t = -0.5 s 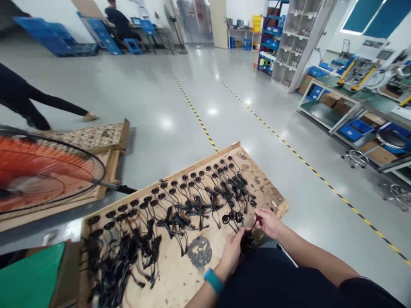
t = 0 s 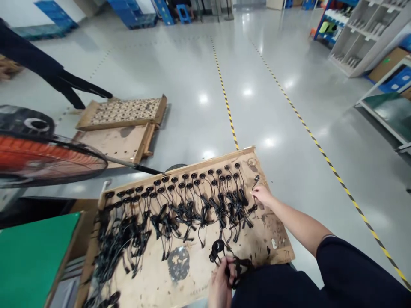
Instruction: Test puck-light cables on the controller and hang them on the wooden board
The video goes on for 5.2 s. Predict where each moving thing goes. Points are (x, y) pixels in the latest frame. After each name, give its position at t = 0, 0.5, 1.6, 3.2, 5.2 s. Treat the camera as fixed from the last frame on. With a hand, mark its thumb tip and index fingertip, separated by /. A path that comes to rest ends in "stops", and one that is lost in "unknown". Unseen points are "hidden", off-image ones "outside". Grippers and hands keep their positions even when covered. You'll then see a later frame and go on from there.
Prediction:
bunch of black puck-light cables: (230, 262) hidden (238, 269) (233, 264) (247, 259)
black puck-light cable: (253, 202) (251, 185) (253, 186) (252, 193) (252, 193)
right hand: (249, 190)/(251, 193) (244, 175)/(247, 176) (247, 173)/(250, 173) (249, 209)/(252, 216) (252, 167)/(255, 168)

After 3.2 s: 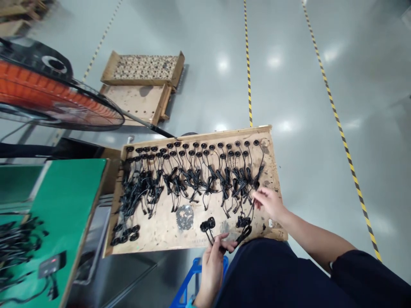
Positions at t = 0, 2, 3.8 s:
bunch of black puck-light cables: (228, 235) (241, 234) (265, 179)
black puck-light cable: hidden (269, 168) (262, 173)
left hand: (219, 237)/(228, 235) (244, 229)/(249, 230) unknown
right hand: (253, 191)/(254, 198) (264, 149)/(267, 150) (262, 161)/(265, 161)

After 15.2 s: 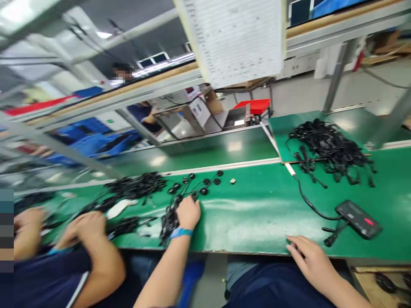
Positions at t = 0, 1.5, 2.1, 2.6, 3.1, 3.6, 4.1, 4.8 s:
bundle of coiled black puck-light cables: (184, 210) (190, 211) (190, 211) (190, 211) (192, 207) (198, 213) (200, 209) (196, 210)
left hand: (197, 202)/(191, 201) (179, 204)/(177, 204) (173, 204)/(168, 200) (226, 240)/(225, 222) (196, 207)/(192, 203) (193, 200)/(188, 195) (189, 190)/(191, 191) (201, 210)/(193, 200)
right hand: (290, 246)/(285, 240) (280, 239)/(282, 235) unknown

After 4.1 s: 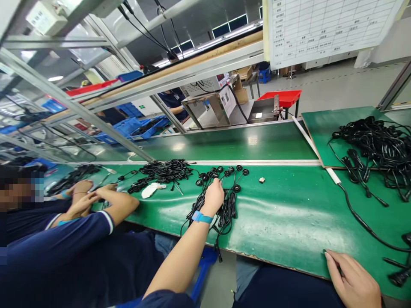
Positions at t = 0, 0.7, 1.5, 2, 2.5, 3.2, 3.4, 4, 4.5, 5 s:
bundle of coiled black puck-light cables: (228, 205) (224, 205) (265, 206) (310, 235) (306, 222) (305, 230) (301, 227) stops
left hand: (219, 184)/(220, 185) (230, 206)/(221, 195) (268, 200)/(257, 189) (285, 234)/(278, 216) (266, 206)/(265, 194) (254, 201)/(255, 191) (261, 199)/(268, 187) (259, 202)/(258, 197) (260, 201)/(254, 198) (254, 214)/(249, 210)
right hand: (329, 260)/(328, 255) (329, 260)/(328, 256) (319, 244)/(315, 233) (315, 249)/(311, 245) (327, 247)/(314, 235) (327, 227)/(324, 220) (310, 241)/(309, 231) (304, 217)/(308, 219) (312, 223)/(306, 217) (311, 228)/(311, 224)

